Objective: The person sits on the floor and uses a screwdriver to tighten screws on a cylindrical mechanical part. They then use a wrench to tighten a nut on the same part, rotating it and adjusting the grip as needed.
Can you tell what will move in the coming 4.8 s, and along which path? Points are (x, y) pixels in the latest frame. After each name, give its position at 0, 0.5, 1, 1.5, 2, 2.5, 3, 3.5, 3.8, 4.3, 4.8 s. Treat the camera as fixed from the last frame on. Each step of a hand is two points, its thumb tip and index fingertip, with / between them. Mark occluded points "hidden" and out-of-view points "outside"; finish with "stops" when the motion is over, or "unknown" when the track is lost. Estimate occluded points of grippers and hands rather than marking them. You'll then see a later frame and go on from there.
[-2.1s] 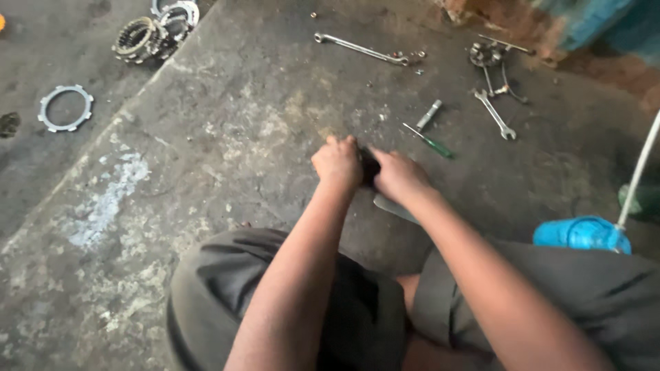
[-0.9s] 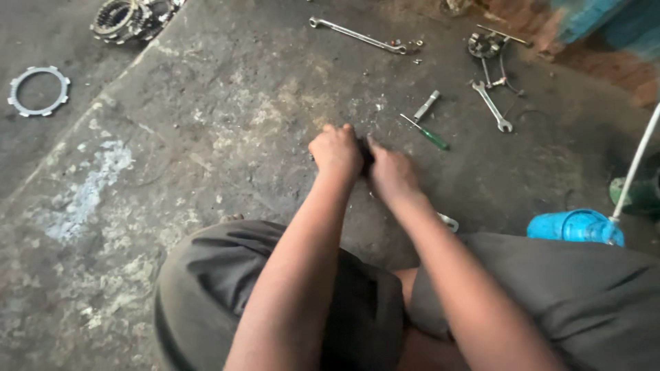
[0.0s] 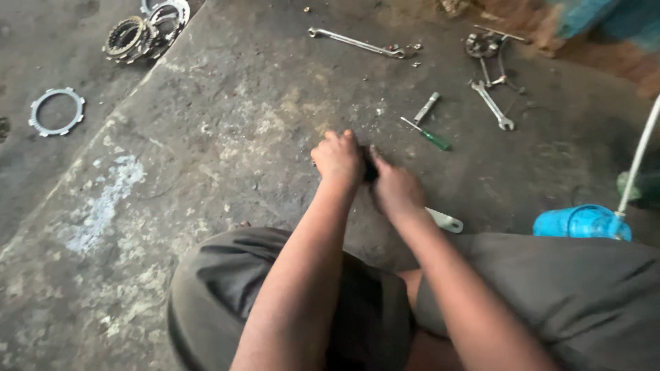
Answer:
gray sandpaper strip: (370, 163) (371, 162) (385, 148) (393, 148) (381, 168) stops
left hand: (352, 150)/(347, 140) (346, 149)/(344, 142) (355, 162)/(348, 143) (365, 176)/(352, 149) (366, 162)/(358, 151) (365, 165)/(359, 150) (369, 164)/(359, 149) (365, 160)/(358, 149) (369, 163)/(357, 148) (367, 160)/(356, 149) (370, 164)/(362, 151)
right hand: (382, 176)/(370, 149) (383, 177)/(380, 164) (387, 154)/(392, 145) (395, 151)/(406, 141) (384, 184)/(383, 153) (389, 169)/(378, 154) (391, 183)/(379, 148) (382, 159)/(376, 151) (387, 191)/(380, 155) (389, 185)/(380, 159) (386, 176)/(378, 164)

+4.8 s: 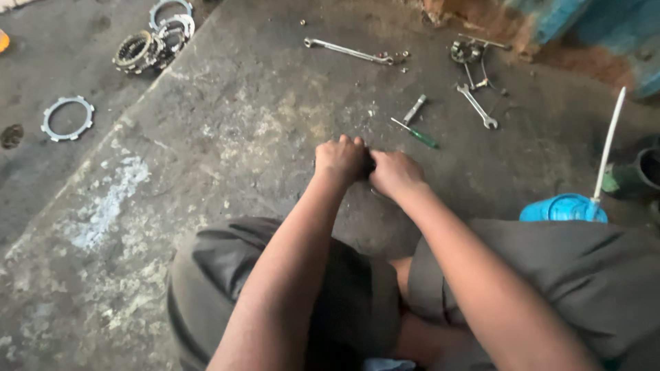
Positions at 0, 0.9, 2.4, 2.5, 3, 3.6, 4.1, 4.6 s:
cylindrical metal motor armature: (361, 165) (364, 159) (368, 158) (370, 158) (372, 160) stops
gray sandpaper strip: (370, 162) (373, 150) (408, 146) (400, 155) (384, 157) (383, 163) (382, 158) (383, 166)
left hand: (361, 159)/(353, 148) (364, 159)/(354, 147) (364, 174)/(359, 153) (362, 170)/(357, 158) (365, 167)/(361, 158) (364, 167)/(362, 160) (371, 169)/(363, 159) (367, 175)/(360, 164)
right hand: (376, 171)/(369, 160) (384, 151)/(375, 135) (403, 148)/(414, 134) (397, 154)/(405, 139) (390, 172)/(388, 147) (396, 164)/(380, 142) (392, 161)/(377, 142) (389, 170)/(378, 143)

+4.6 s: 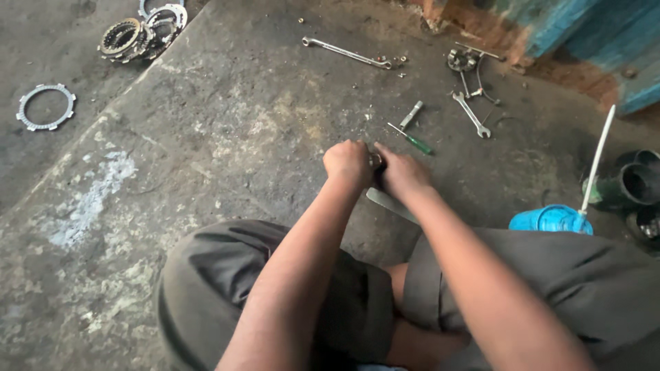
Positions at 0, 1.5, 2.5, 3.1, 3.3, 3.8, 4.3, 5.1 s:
cylindrical metal motor armature: (371, 163) (372, 164) (407, 155) (409, 169) (419, 184) (416, 181) stops
gray sandpaper strip: (381, 165) (383, 170) (451, 129) (442, 149) (459, 167) (465, 146) (472, 138) (454, 133)
left hand: (365, 173)/(359, 162) (372, 171)/(359, 156) (401, 172)/(396, 146) (399, 175)/(432, 120) (405, 186)/(432, 158) (406, 199)/(423, 157) (404, 198)/(422, 160) (412, 203)/(425, 157)
right hand: (387, 169)/(376, 141) (395, 177)/(386, 149) (449, 147)/(445, 129) (446, 177)/(448, 167) (458, 181)/(451, 177) (470, 151)/(454, 145) (485, 132)/(469, 121) (464, 187)/(453, 141)

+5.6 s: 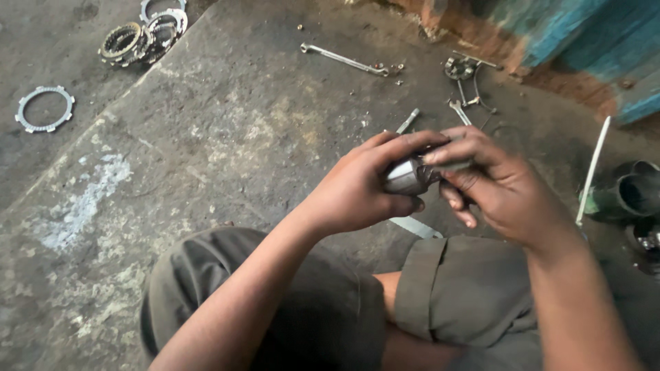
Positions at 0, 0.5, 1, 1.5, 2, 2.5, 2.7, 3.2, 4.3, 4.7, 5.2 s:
cylindrical metal motor armature: (406, 176) (412, 152) (398, 134) (397, 130) (412, 134) (402, 157) (391, 186) (397, 147) (420, 132) (400, 174) (397, 150)
gray sandpaper strip: (452, 165) (452, 129) (437, 124) (424, 106) (456, 87) (449, 114) (449, 145) (433, 116) (463, 106) (453, 147) (437, 116)
left hand: (415, 210)/(438, 136) (407, 179)/(444, 142) (384, 148)/(426, 115) (402, 154)/(391, 113) (405, 159)/(393, 112) (396, 190)/(396, 151) (383, 226)/(413, 196) (384, 163)/(379, 138) (406, 154)/(401, 122) (401, 207)/(418, 175) (390, 161)/(384, 136)
right hand: (449, 174)/(433, 167) (464, 143)/(452, 146) (445, 94)/(424, 110) (428, 78)/(428, 109) (439, 78)/(440, 99) (422, 105)/(434, 122) (430, 123)/(435, 136) (418, 101)/(428, 123) (448, 94)/(447, 113) (436, 135)/(441, 147) (421, 104)/(425, 127)

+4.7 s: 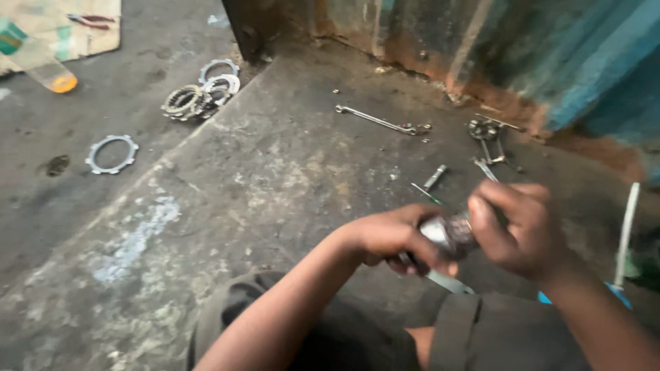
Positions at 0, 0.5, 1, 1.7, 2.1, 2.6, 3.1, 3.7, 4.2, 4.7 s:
cylindrical metal motor armature: (441, 236) (434, 211) (441, 197) (454, 204) (449, 197) (443, 191) (454, 182) (460, 192) (460, 235) (454, 197)
gray sandpaper strip: (493, 213) (471, 182) (478, 167) (476, 171) (473, 159) (480, 155) (484, 155) (507, 163) (533, 199) (494, 164)
left hand: (446, 269)/(458, 237) (427, 221)/(421, 198) (457, 223)/(443, 180) (460, 223)/(476, 181) (468, 215)/(466, 164) (461, 210)/(461, 153) (454, 195)/(446, 159) (462, 220)/(455, 174) (460, 278)/(461, 244) (458, 214)/(434, 183)
right hand: (476, 202)/(480, 212) (455, 171)/(460, 191) (467, 160)/(466, 170) (482, 156)/(481, 143) (471, 159)/(465, 162) (474, 137)/(472, 159) (475, 137)/(480, 168) (496, 147)/(496, 172) (515, 184)/(520, 207) (474, 154)/(480, 177)

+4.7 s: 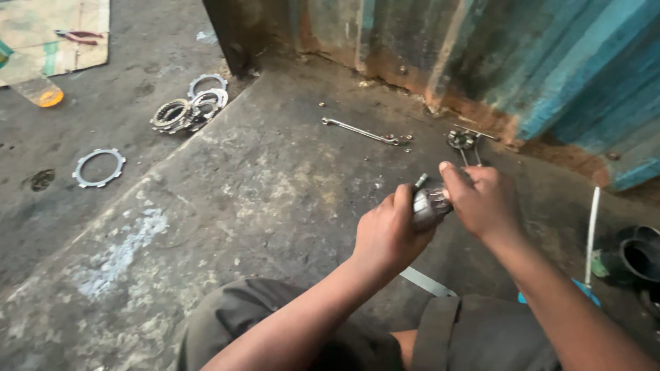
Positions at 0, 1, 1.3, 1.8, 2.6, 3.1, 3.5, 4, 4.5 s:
cylindrical metal motor armature: (427, 207) (428, 194) (430, 222) (439, 215) (436, 219) (419, 216) (419, 213) (424, 213) (437, 234)
gray sandpaper strip: (463, 177) (469, 170) (478, 193) (465, 185) (464, 188) (466, 181) (458, 182) (461, 183) (494, 203)
left hand: (431, 223)/(409, 195) (434, 215)/(418, 178) (437, 254)/(434, 232) (457, 243)/(429, 191) (449, 245)/(431, 198) (430, 239)/(416, 198) (425, 236)/(412, 193) (427, 236)/(419, 180) (442, 267)/(439, 238)
right hand: (445, 168)/(451, 189) (456, 165)/(458, 178) (458, 185)/(464, 205) (469, 167)/(468, 188) (469, 169)/(481, 198) (449, 175)/(453, 196) (434, 178)/(436, 198) (437, 183)/(443, 202) (459, 205)/(461, 205)

